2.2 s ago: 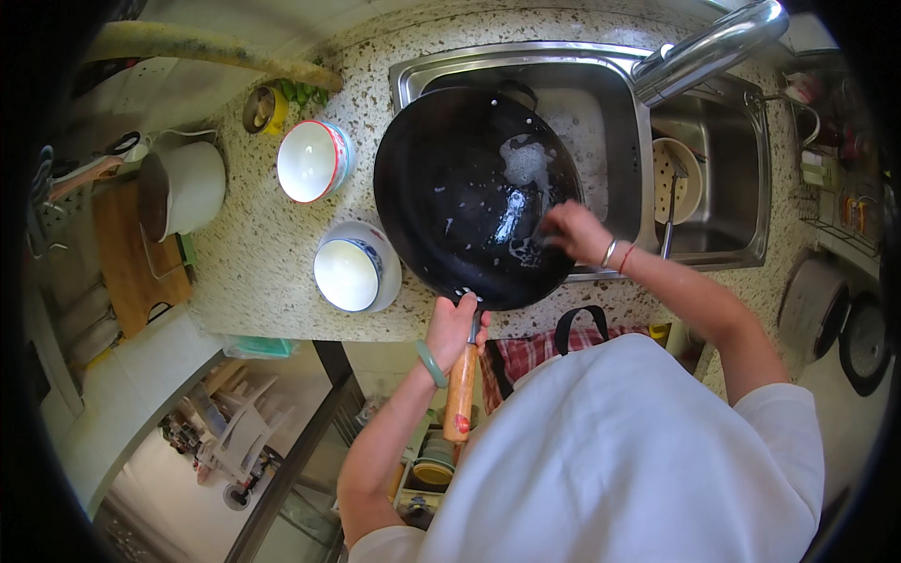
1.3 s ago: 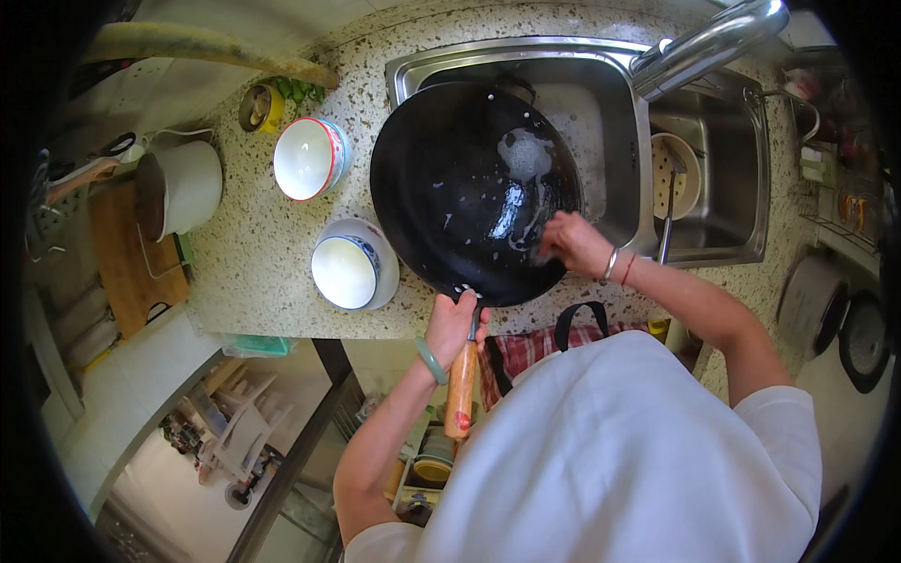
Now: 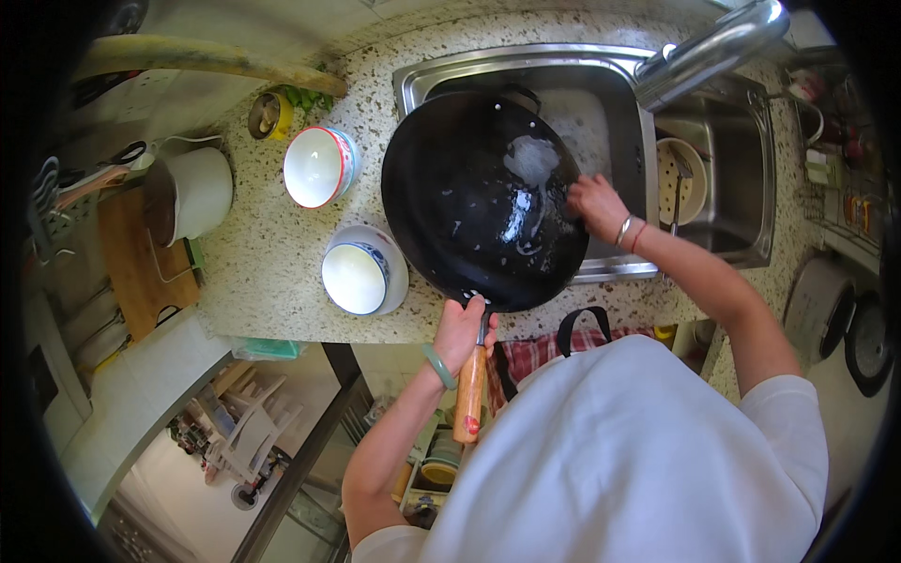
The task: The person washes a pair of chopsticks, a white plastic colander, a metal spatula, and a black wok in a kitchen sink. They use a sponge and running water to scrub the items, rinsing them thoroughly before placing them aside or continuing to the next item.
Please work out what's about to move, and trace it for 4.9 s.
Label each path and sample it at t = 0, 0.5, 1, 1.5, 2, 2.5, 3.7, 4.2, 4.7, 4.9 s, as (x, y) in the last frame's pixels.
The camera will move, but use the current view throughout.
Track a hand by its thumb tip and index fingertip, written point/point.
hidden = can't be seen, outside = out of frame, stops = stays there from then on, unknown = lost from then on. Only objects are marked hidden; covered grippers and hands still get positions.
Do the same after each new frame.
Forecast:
small grey scouring pad: (572, 208) (547, 266) (549, 247) (566, 205) (565, 194) (529, 200) (510, 179) (474, 227) (453, 259) (425, 190)
right hand: (588, 215)/(577, 211) (569, 271)/(558, 268) (569, 251)/(559, 251) (582, 211)/(571, 209) (580, 202)/(569, 198) (545, 212)/(536, 206) (518, 185)/(516, 183) (485, 231)/(486, 230) (464, 267)/(464, 259) (439, 199)/(436, 198)

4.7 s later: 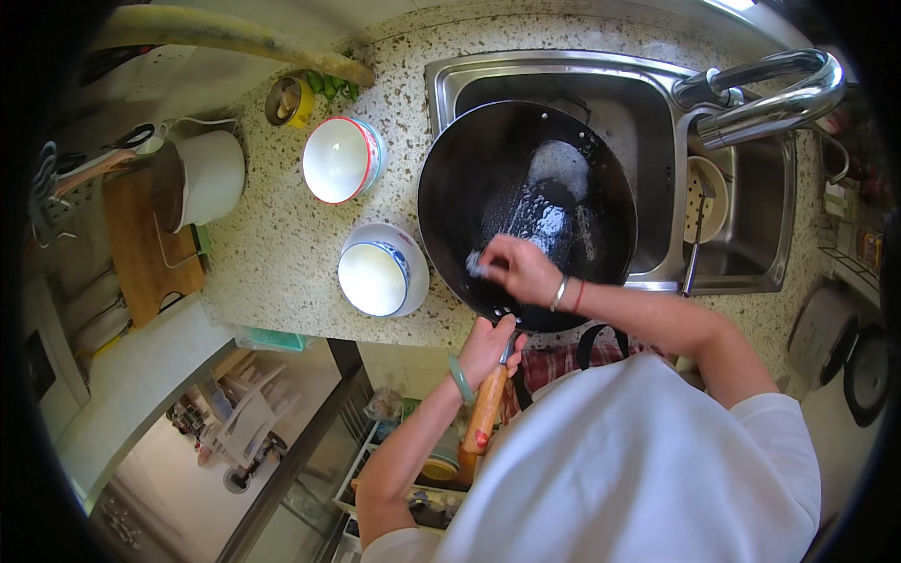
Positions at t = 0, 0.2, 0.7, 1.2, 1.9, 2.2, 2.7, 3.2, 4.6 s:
small grey scouring pad: (477, 263) (455, 190) (544, 218) (577, 158) (514, 219) (547, 129) (531, 128) (506, 130) (598, 202)
right hand: (488, 272)/(488, 264) (468, 200)/(466, 199) (556, 226)/(553, 223) (586, 169)/(580, 165) (525, 227)/(526, 226) (559, 149)/(552, 145) (555, 150)/(548, 145) (524, 145)/(519, 143) (612, 215)/(603, 211)

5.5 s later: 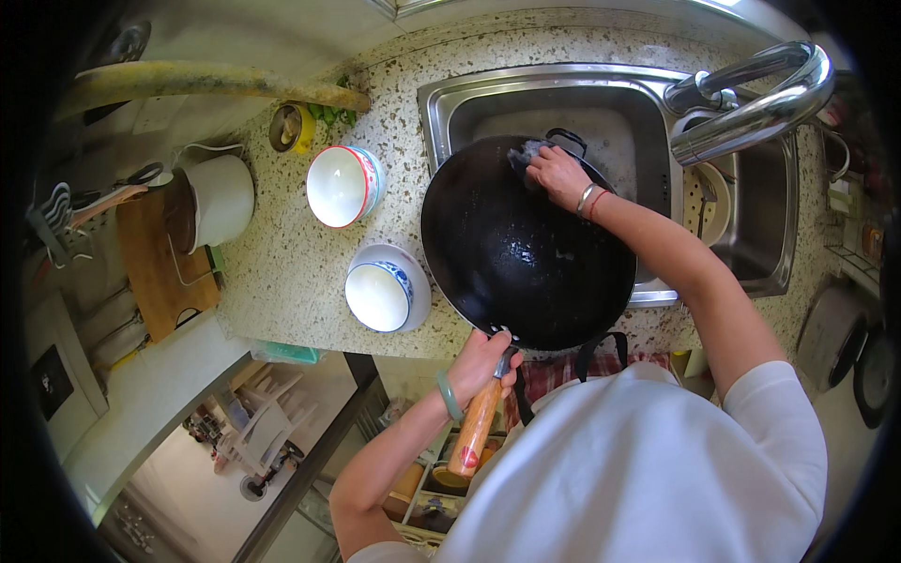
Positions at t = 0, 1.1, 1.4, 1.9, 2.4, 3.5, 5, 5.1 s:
small grey scouring pad: (524, 159) (515, 173) (580, 241) (596, 250) (584, 249) (589, 263) (586, 203) (582, 183)
right hand: (546, 183)/(537, 177) (536, 187)/(527, 182) (598, 248)/(590, 245) (611, 256)/(604, 258) (597, 254)/(592, 257) (604, 268)/(595, 270) (595, 212)/(588, 209) (592, 194)/(586, 191)

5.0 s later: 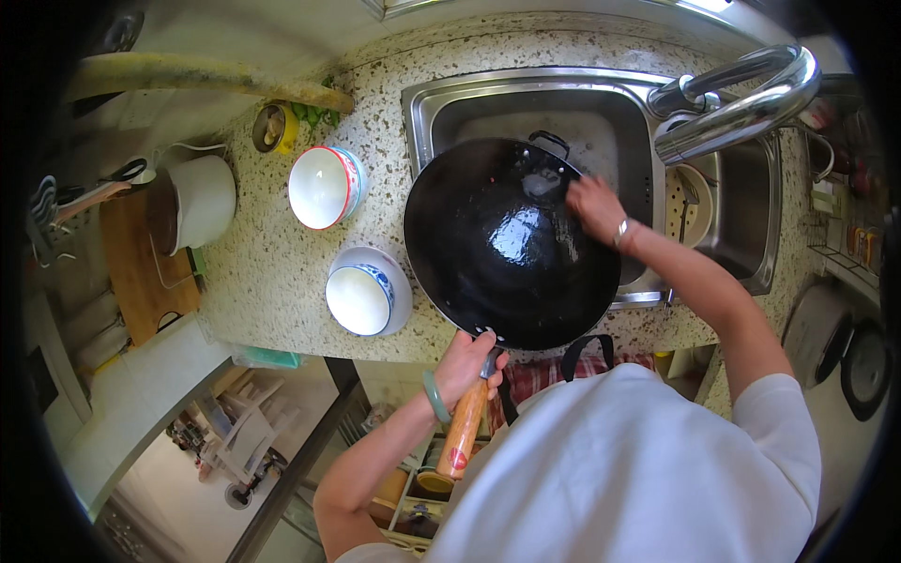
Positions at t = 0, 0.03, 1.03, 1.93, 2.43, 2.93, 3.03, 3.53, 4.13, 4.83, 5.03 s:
small grey scouring pad: (572, 203) (568, 183) (526, 187) (502, 181) (470, 202) (439, 221) (459, 195) (410, 265) (405, 215) (468, 304) (577, 213)
left hand: (498, 329)/(494, 341) (498, 329)/(495, 341) (499, 330)/(497, 337) (503, 332)/(503, 337) (503, 335)/(503, 342) (505, 339)/(504, 343) (504, 337)/(503, 341) (504, 336)/(503, 338) (509, 337)/(507, 345) (517, 344)/(504, 354) (514, 345)/(504, 352)
right hand: (580, 212)/(574, 209) (578, 194)/(572, 191) (537, 199)/(534, 192) (507, 188)/(511, 186) (477, 205)/(482, 203) (456, 217)/(461, 212) (473, 193)/(477, 190) (423, 260)/(423, 248) (422, 210)/(426, 203) (488, 312)/(485, 302) (581, 234)/(575, 227)

